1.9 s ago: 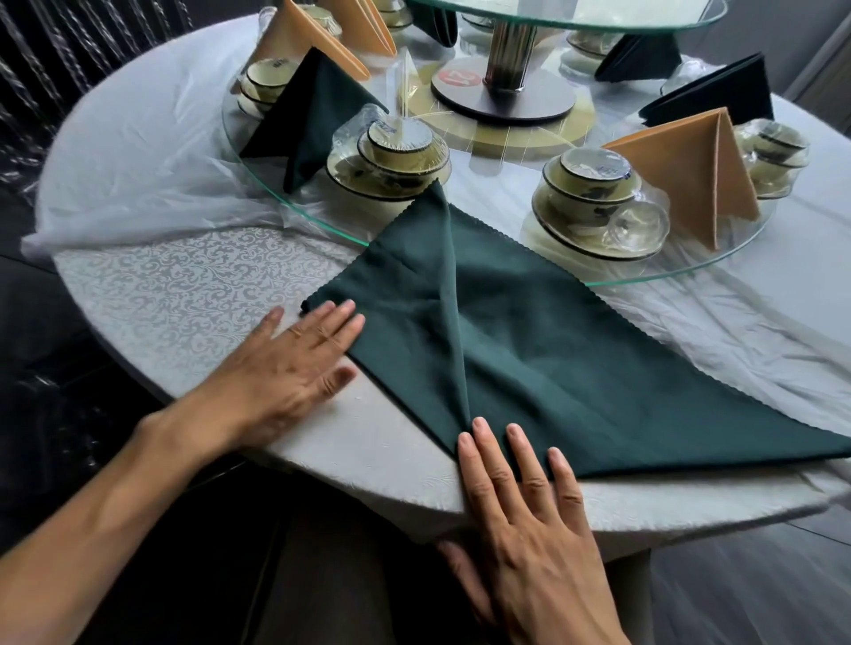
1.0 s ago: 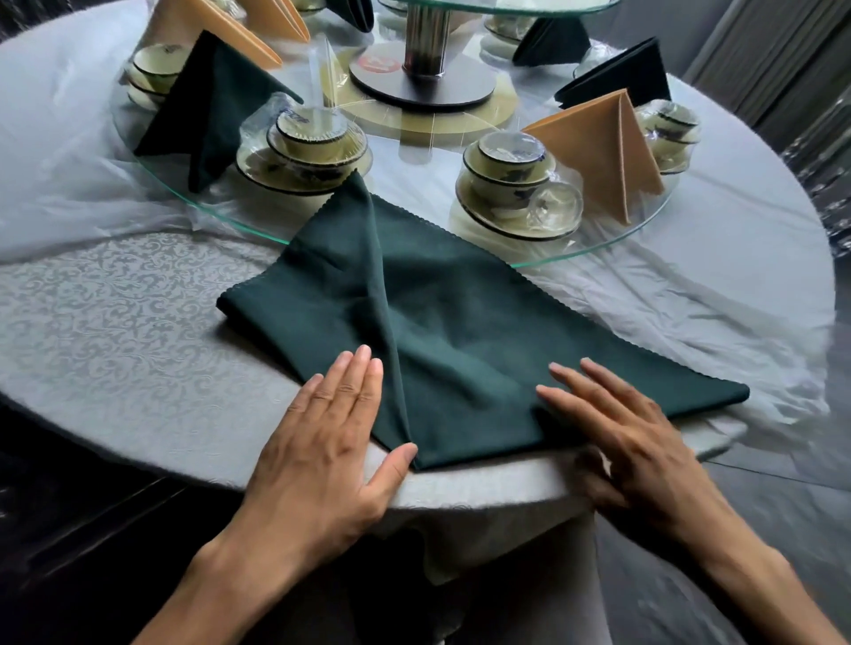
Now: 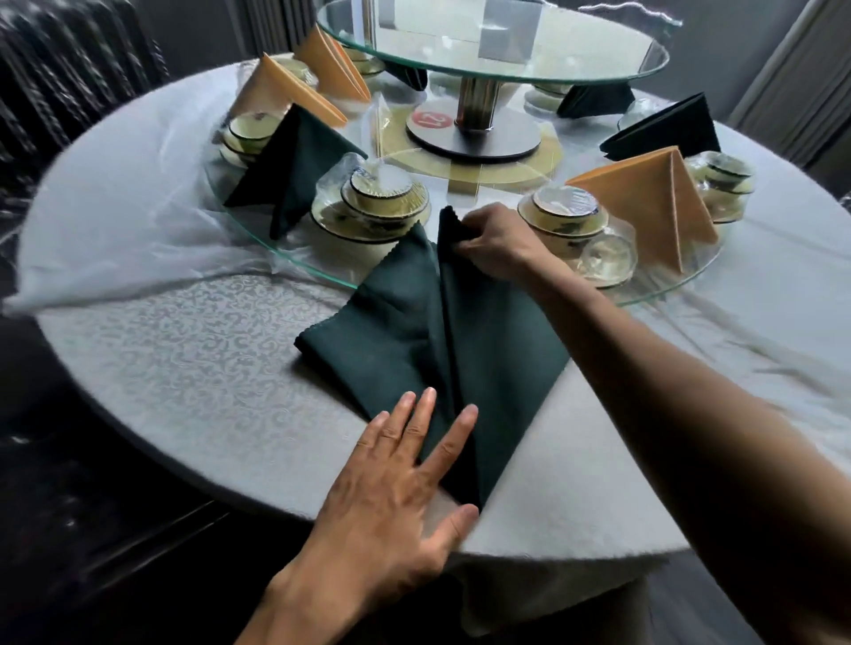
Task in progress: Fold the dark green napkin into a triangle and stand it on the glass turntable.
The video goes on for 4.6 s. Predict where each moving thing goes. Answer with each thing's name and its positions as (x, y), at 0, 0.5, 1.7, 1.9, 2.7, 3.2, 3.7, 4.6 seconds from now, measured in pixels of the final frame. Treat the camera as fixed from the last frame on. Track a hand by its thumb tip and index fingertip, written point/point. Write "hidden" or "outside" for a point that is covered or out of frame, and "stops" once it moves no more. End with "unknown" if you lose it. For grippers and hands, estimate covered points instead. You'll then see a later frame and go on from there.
dark green cloth napkin: (441, 346) (434, 353) (470, 359) (468, 360) (467, 364) (470, 369) (469, 375) (476, 361)
left hand: (469, 511)/(465, 407) (467, 520)/(470, 432) (477, 492)/(473, 444) (487, 511)/(479, 464) (473, 522)/(473, 488) (471, 525)/(470, 484) (415, 524)/(445, 467) (410, 439)/(457, 417)
right hand: (454, 249)/(463, 255) (507, 257)/(511, 248) (578, 369)/(609, 352) (573, 368)/(608, 349) (568, 459)/(560, 386) (517, 503)/(507, 439) (502, 515)/(496, 450) (559, 445)/(524, 418)

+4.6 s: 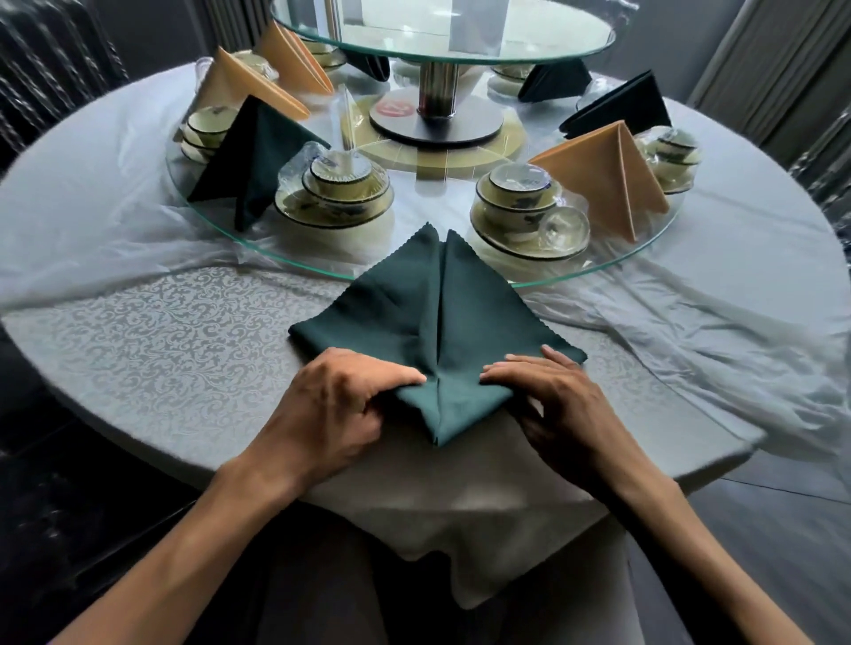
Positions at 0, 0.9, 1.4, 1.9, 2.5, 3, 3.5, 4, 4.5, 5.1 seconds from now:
dark green cloth napkin: (437, 330) (449, 422) (448, 420) (450, 409) (450, 409) (446, 416) (438, 415) stops
left hand: (374, 404)/(421, 383) (440, 308)/(448, 281) (319, 414)/(340, 379) (416, 319)/(414, 319) (380, 404)/(390, 406) (433, 365)/(429, 347) (405, 370)/(416, 349) (391, 508)/(400, 488) (417, 502)/(421, 500) (406, 451)/(411, 411)
right hand: (521, 404)/(487, 382) (490, 306)/(486, 285) (568, 418)/(565, 359) (481, 308)/(499, 315) (516, 422)/(505, 421) (474, 382)/(481, 359) (470, 365)/(473, 339) (470, 507)/(470, 491) (472, 506)/(461, 504) (474, 504)/(443, 453)

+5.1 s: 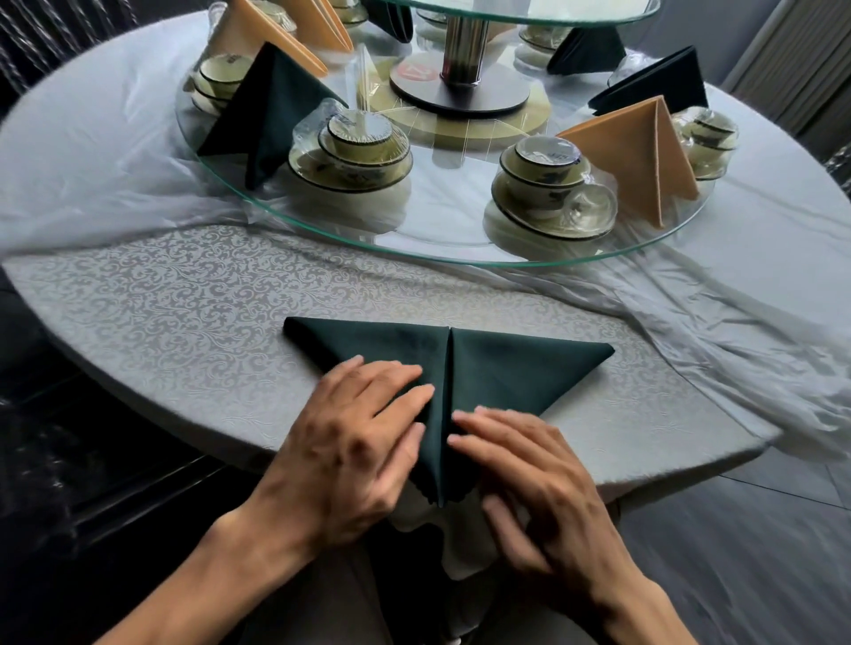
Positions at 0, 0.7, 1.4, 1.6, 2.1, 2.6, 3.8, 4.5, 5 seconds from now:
dark green cloth napkin: (448, 388) (450, 386) (452, 390) (449, 387) (489, 372) (465, 363) (458, 364) (490, 314) (453, 361)
left hand: (414, 425)/(421, 386) (394, 386)/(403, 330) (417, 345)/(474, 351) (416, 350)/(468, 355) (473, 321)/(530, 281) (440, 422)/(431, 371) (414, 364)/(411, 337) (505, 374)/(513, 339) (428, 364)/(431, 319)
right hand: (481, 482)/(452, 430) (437, 461)/(432, 411) (440, 451)/(427, 421) (437, 445)/(424, 425) (520, 383)/(504, 339) (523, 419)/(512, 371) (540, 391)/(530, 330) (530, 339)/(513, 329) (487, 331)/(490, 284)

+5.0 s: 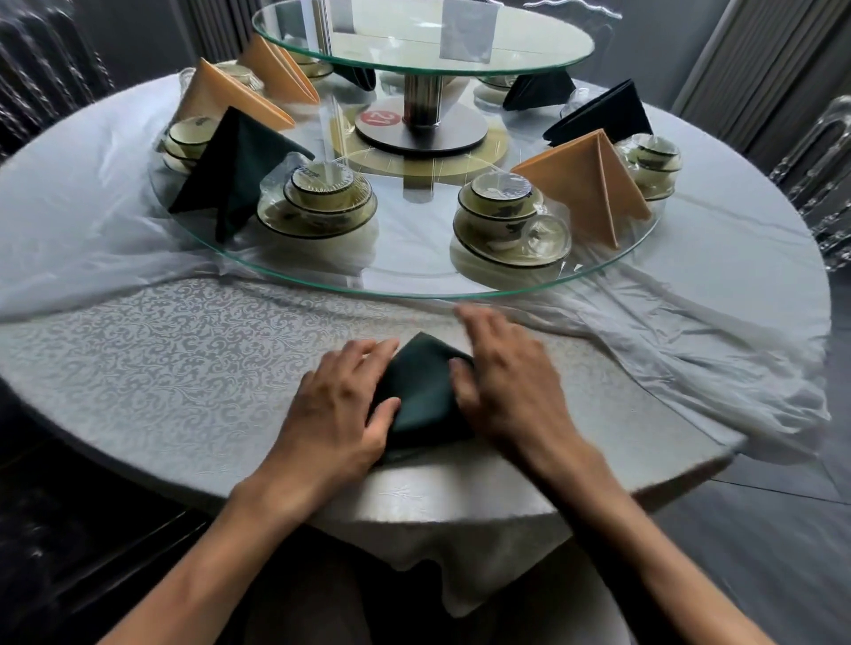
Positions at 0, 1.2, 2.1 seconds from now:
dark green cloth napkin: (423, 396) (443, 205) (422, 220)
left hand: (397, 402)/(400, 356) (438, 209)/(424, 177) (374, 277)/(374, 269)
right hand: (453, 365)/(453, 317) (445, 218)/(451, 233) (450, 273)/(462, 275)

